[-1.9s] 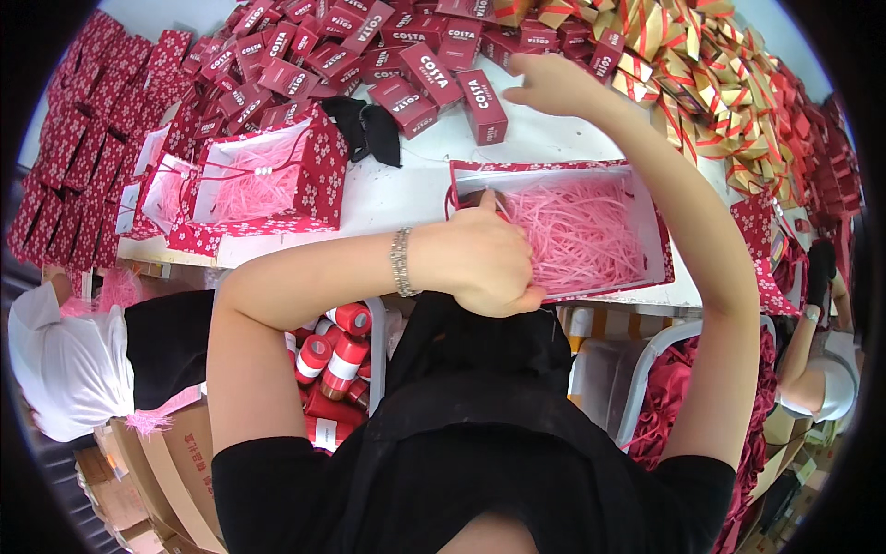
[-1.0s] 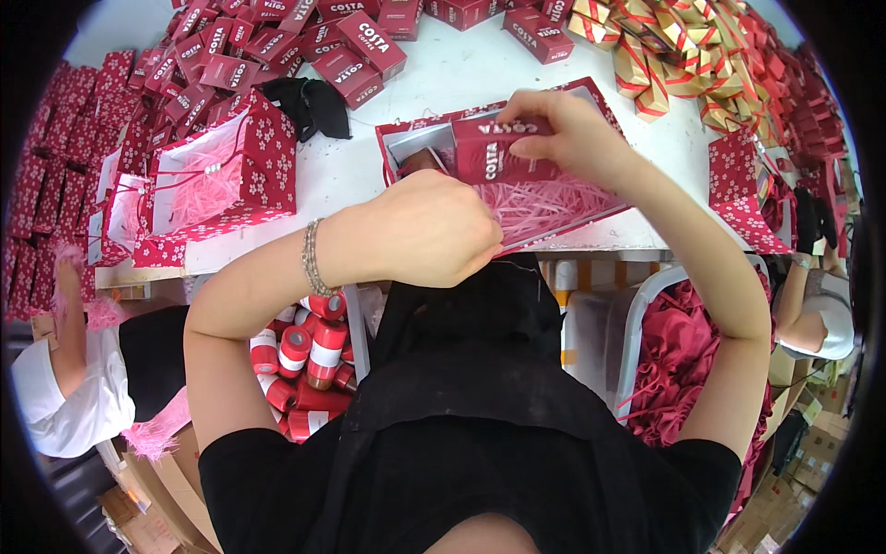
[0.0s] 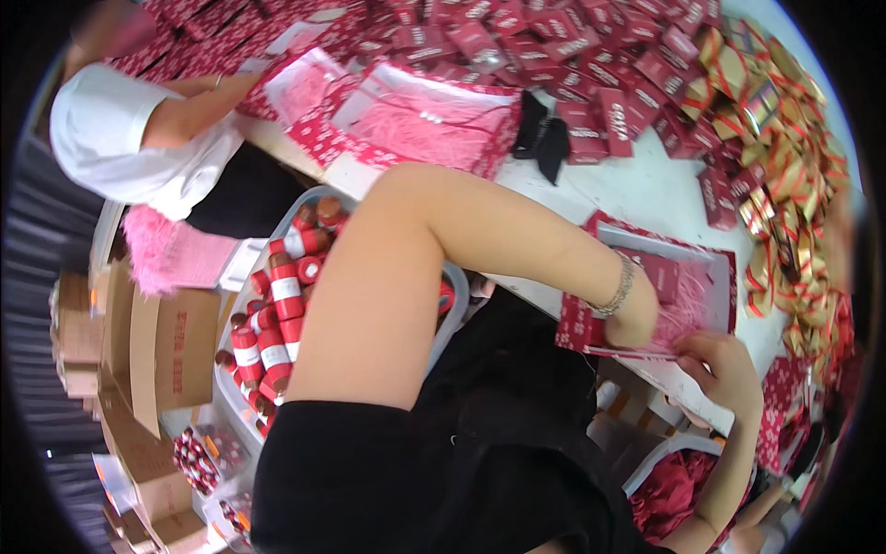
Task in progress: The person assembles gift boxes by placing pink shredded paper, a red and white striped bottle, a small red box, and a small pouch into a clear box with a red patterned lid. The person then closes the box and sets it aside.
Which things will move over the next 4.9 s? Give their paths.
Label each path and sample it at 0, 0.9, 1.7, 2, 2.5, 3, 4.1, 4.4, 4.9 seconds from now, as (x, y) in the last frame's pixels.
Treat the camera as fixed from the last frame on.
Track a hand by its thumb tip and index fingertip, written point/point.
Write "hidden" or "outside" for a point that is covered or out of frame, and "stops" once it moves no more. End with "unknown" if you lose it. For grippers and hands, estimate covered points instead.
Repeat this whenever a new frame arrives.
red floral gift box: (651, 291) (659, 306) (630, 291) (636, 293) (664, 339) (664, 339) (635, 286) stops
gold window box with red ribbon: hidden (767, 280) (618, 282) (619, 289) (708, 267) (606, 332) (613, 326) (609, 326) (617, 321)
burgundy satin pouch: hidden hidden hidden hidden hidden (680, 482) (717, 279) (679, 319) (664, 323)
left hand: (609, 329)/(607, 324) (646, 312)/(663, 330) (640, 288)/(660, 272) (640, 286)/(665, 263) (686, 289)/(754, 271) (591, 301)/(612, 325) (607, 325)/(629, 304) stops
right hand: (679, 360)/(680, 353) (777, 301)/(769, 294) (690, 333)/(696, 329) (687, 334)/(700, 320) (734, 336)/(769, 301) (684, 481)/(693, 478) (683, 300)/(694, 266) (668, 281)/(672, 282) (673, 283)/(674, 275)

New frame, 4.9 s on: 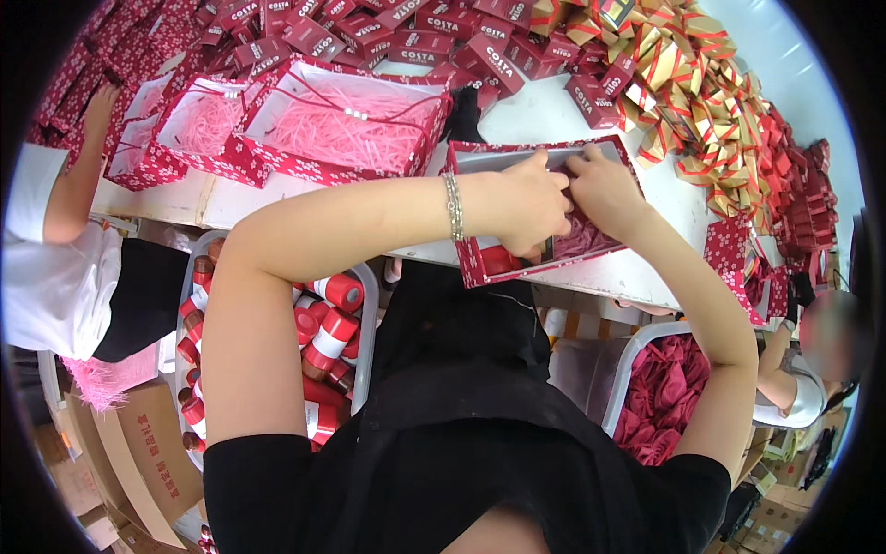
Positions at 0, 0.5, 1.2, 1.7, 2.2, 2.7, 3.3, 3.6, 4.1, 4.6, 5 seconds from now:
red floral gift box: (543, 208) (616, 224) (707, 233) stops
red floral gift box: (346, 125) (347, 124) (527, 217) (521, 217) (521, 217) (521, 217) (521, 217) (521, 217) (521, 217) (524, 223) (527, 206)
gold window box with red ribbon: (537, 249) (727, 223) stops
burgundy satin pouch: (579, 229) (746, 250) stops
black gloves: (465, 115) (465, 115) (465, 115) (559, 151) outside (333, 87) (174, 238) (164, 288) (280, 264) (275, 269) (255, 284)
left hand: (529, 255)/(544, 228) (411, 148)/(389, 145) (612, 250)/(607, 229) (556, 136)/(573, 146) (343, 4)/outside (279, 92)/(309, 62) (139, 276)/(132, 230) (150, 310)/(139, 292) (258, 282)/(274, 267) (274, 287)/(257, 283) (386, 162)/(392, 145)
right hand: (580, 193)/(579, 185) (654, 236)/(652, 229) (727, 219)/(729, 195) (606, 291)/(600, 284) (641, 280)/(635, 263) (663, 200)/(669, 170) (670, 110)/(666, 91) (672, 264)/(645, 219) (683, 250)/(667, 204) (621, 210)/(615, 157) (624, 224)/(631, 177)

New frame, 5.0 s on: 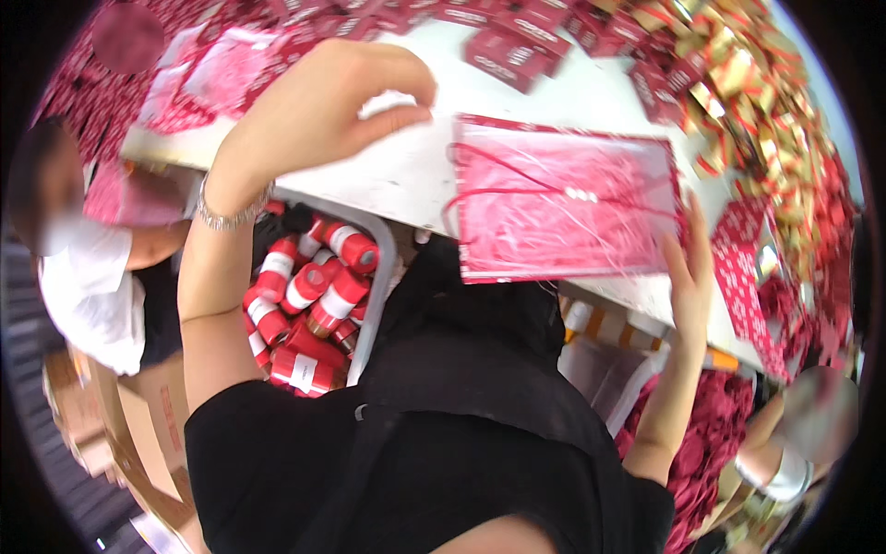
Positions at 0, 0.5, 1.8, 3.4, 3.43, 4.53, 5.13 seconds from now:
red floral gift box: (568, 201) (568, 218) (548, 222) (563, 160) (551, 156) (611, 197) (612, 204)
red vacuum bottle with white label: (307, 284) hidden (307, 286) (679, 205) (673, 202) (527, 205) (523, 200)
left hand: (410, 126)/(418, 108) (514, 165)/(518, 140) (292, 287)/(303, 257) (535, 73)/(544, 67) (520, 68)/(531, 66) (548, 92)/(559, 103) (547, 96)/(558, 97)
right hand: (671, 243)/(689, 193) (650, 237)/(665, 217) (676, 144)/(671, 134) (688, 183)/(644, 135) (685, 192)/(641, 138) (510, 194)/(513, 173) (540, 195)/(549, 178)

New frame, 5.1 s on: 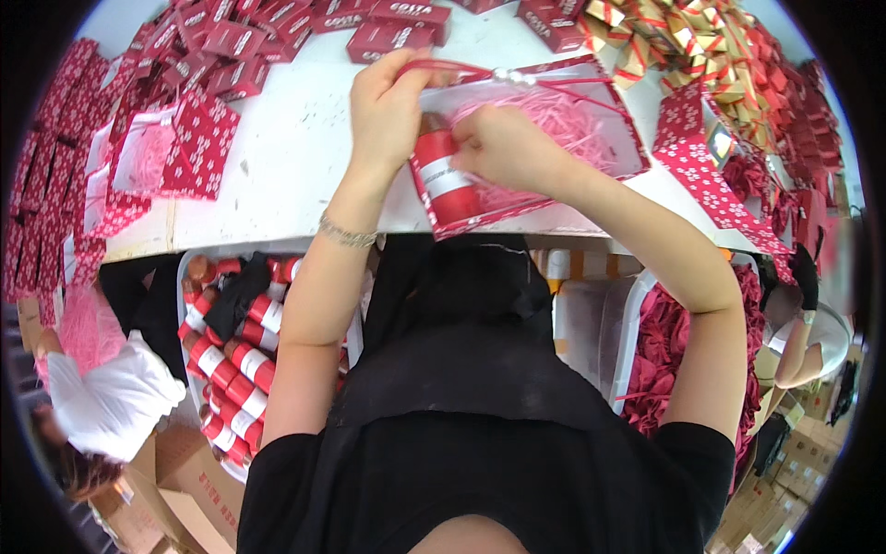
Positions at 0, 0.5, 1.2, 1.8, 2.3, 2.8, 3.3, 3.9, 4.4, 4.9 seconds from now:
red floral gift box: (526, 141) (490, 147) (490, 149) (495, 153) (494, 147) (496, 154) (499, 153) (506, 145) (506, 152) (495, 162)
red vacuum bottle with white label: (443, 173) (413, 190) stops
maroon Costa coffee box: (551, 24) (551, 24) (624, 52) (434, 134) (444, 148) (460, 137) (479, 123) (547, 148) stops
left hand: (422, 67)/(434, 63) (379, 90)/(391, 99) (375, 86)/(390, 95) (393, 65)/(408, 69) (394, 70)/(403, 73) (402, 79)/(414, 79) (399, 78)/(411, 83) (399, 146)/(400, 148) (418, 193)/(409, 181) (349, 83)/(355, 74)
right hand: (456, 163)/(459, 142) (574, 18)/(581, 13) (664, 57)/(622, 32) (476, 141)/(462, 116) (452, 132)/(434, 115) (454, 153)/(428, 129) (542, 187)/(522, 147) (550, 187)/(559, 179) (565, 185)/(572, 181) (577, 81)/(563, 43)

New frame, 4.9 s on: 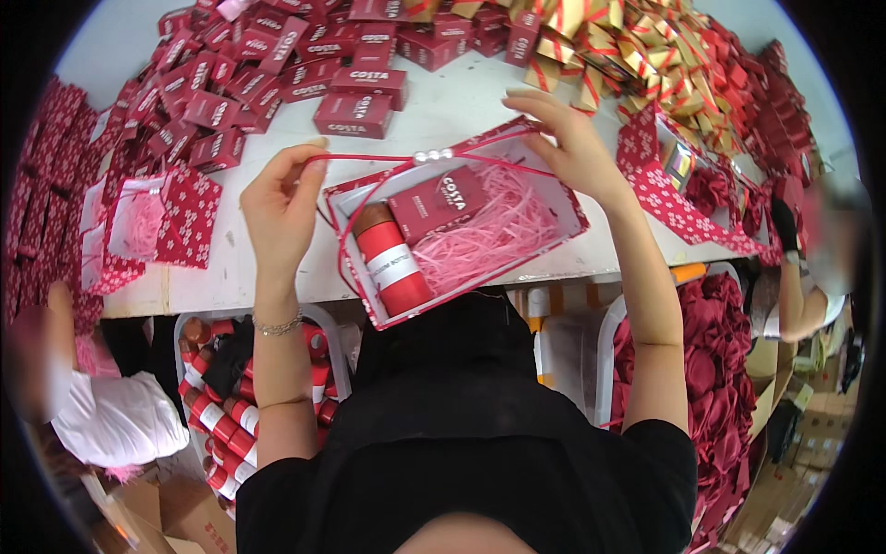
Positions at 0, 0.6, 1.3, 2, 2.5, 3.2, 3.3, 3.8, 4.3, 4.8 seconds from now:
red floral gift box: (454, 224) (455, 250) (485, 236) (503, 225) (511, 234) (514, 232) (518, 233) (514, 233) (517, 232) (510, 231)
left hand: (317, 162)/(321, 153) (324, 173)/(325, 165) (389, 188)/(388, 189) (377, 183)/(374, 176) (393, 189)/(388, 179) (406, 165)/(401, 167) (410, 169)/(405, 172) (415, 179)/(406, 180) (425, 180)/(416, 176) (407, 174)/(403, 182)
right hand: (528, 133)/(511, 97) (543, 162)/(524, 140) (556, 144)/(553, 130) (579, 161)/(577, 141) (582, 198)/(581, 165) (588, 160)/(589, 155) (591, 162)/(592, 159) (598, 162)/(604, 160) (613, 162)/(621, 163) (597, 162)/(597, 154)

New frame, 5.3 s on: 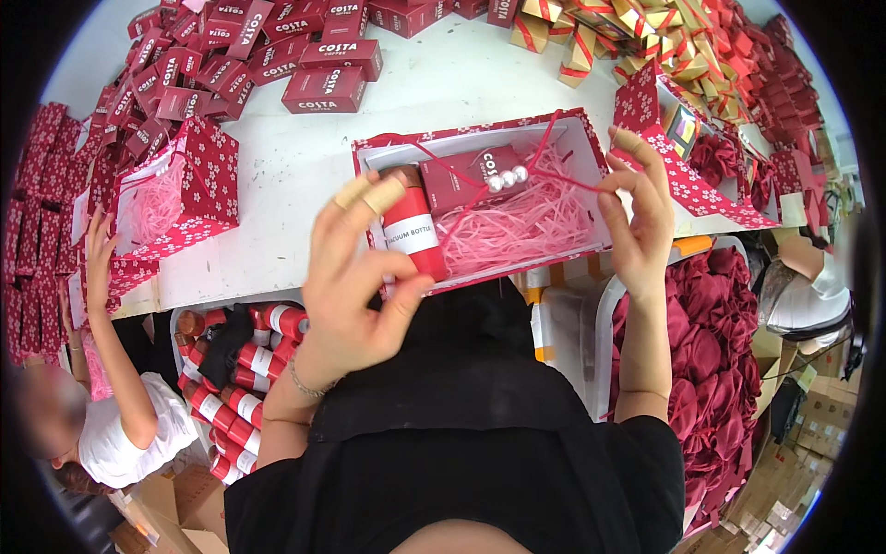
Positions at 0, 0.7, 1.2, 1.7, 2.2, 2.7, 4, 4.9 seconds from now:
red floral gift box: (681, 150) (681, 150) (681, 150) (681, 150) (681, 150) (681, 150) (682, 163) (685, 198)
red floral gift box: (485, 201) (485, 199) (476, 190) (451, 186) (455, 191) (455, 202) (461, 216) (462, 217)
left hand: (414, 263)/(396, 263) (416, 218)/(395, 184) (336, 127)/(339, 111) (307, 127)/(312, 116) (331, 128)/(329, 120) (330, 149)/(321, 140) (329, 180)/(326, 173) (327, 190)/(326, 182)
right hand: (607, 187)/(606, 181) (558, 144)/(548, 119) (577, 116)/(588, 116) (551, 106)/(558, 111) (546, 88)/(548, 96) (514, 150)/(533, 135) (684, 187)/(682, 199) (633, 250)/(654, 240)

